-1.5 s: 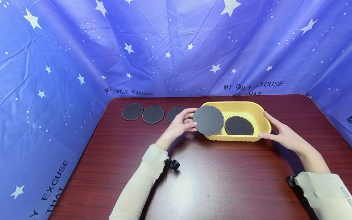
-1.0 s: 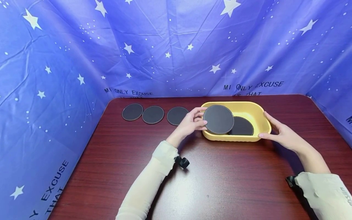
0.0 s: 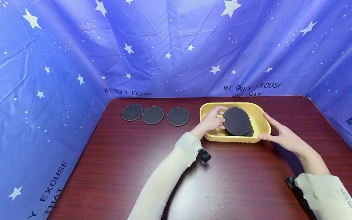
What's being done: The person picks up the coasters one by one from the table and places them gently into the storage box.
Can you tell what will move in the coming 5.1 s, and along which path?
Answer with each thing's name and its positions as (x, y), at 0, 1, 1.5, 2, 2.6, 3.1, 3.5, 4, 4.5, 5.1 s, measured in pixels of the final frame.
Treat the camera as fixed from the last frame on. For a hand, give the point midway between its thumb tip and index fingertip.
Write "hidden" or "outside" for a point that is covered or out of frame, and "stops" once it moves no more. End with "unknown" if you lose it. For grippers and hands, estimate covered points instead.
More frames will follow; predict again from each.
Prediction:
left hand: (229, 114) (230, 120) (232, 118) (235, 116) (235, 110) (209, 102) (182, 97) (146, 99) (128, 105) (125, 111)

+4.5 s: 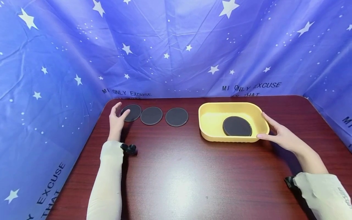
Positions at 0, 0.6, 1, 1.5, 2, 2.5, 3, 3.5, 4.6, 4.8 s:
round black coaster: (131, 113) (131, 113) (131, 112) (131, 112) (131, 112) (129, 111) (127, 111) (126, 112) (138, 109) (141, 108)
left hand: (126, 106) (123, 112) (126, 113) (129, 114) (128, 114) (122, 114) (120, 114) (119, 115) (129, 111) (133, 110)

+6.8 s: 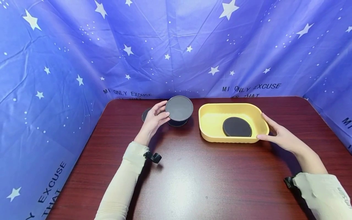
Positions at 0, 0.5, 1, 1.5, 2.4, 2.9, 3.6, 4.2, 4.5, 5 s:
round black coaster: (179, 108) (188, 109) (195, 110) (202, 110) (215, 113) (224, 115) (233, 120) (238, 124) stops
left hand: (170, 107) (178, 108) (186, 107) (192, 108) (205, 109) (214, 110) (225, 113) (232, 118) stops

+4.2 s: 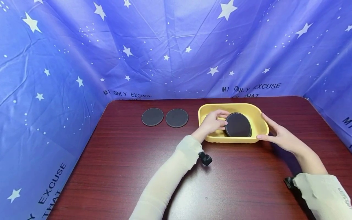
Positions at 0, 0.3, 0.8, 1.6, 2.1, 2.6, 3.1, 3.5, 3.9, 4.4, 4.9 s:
left hand: (232, 119) (231, 119) (230, 118) (233, 116) (232, 117) (229, 117) (223, 116) (216, 116) (207, 116) (195, 114) (181, 112)

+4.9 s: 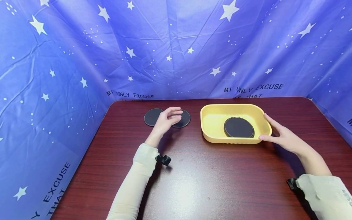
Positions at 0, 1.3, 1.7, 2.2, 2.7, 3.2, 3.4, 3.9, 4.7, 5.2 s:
left hand: (183, 113) (157, 109) (153, 110) (150, 113) (149, 115) (150, 117) (151, 118) (152, 119) (155, 118) (151, 116)

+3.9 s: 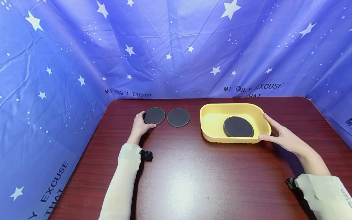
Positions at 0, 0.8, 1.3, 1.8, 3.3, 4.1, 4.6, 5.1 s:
round black coaster: (155, 116) (155, 116) (154, 116) (154, 117) (158, 115) (170, 115) (177, 114) (186, 114)
left hand: (151, 118) (154, 117) (150, 115) (148, 115) (151, 112) (163, 113) (169, 112) (178, 111)

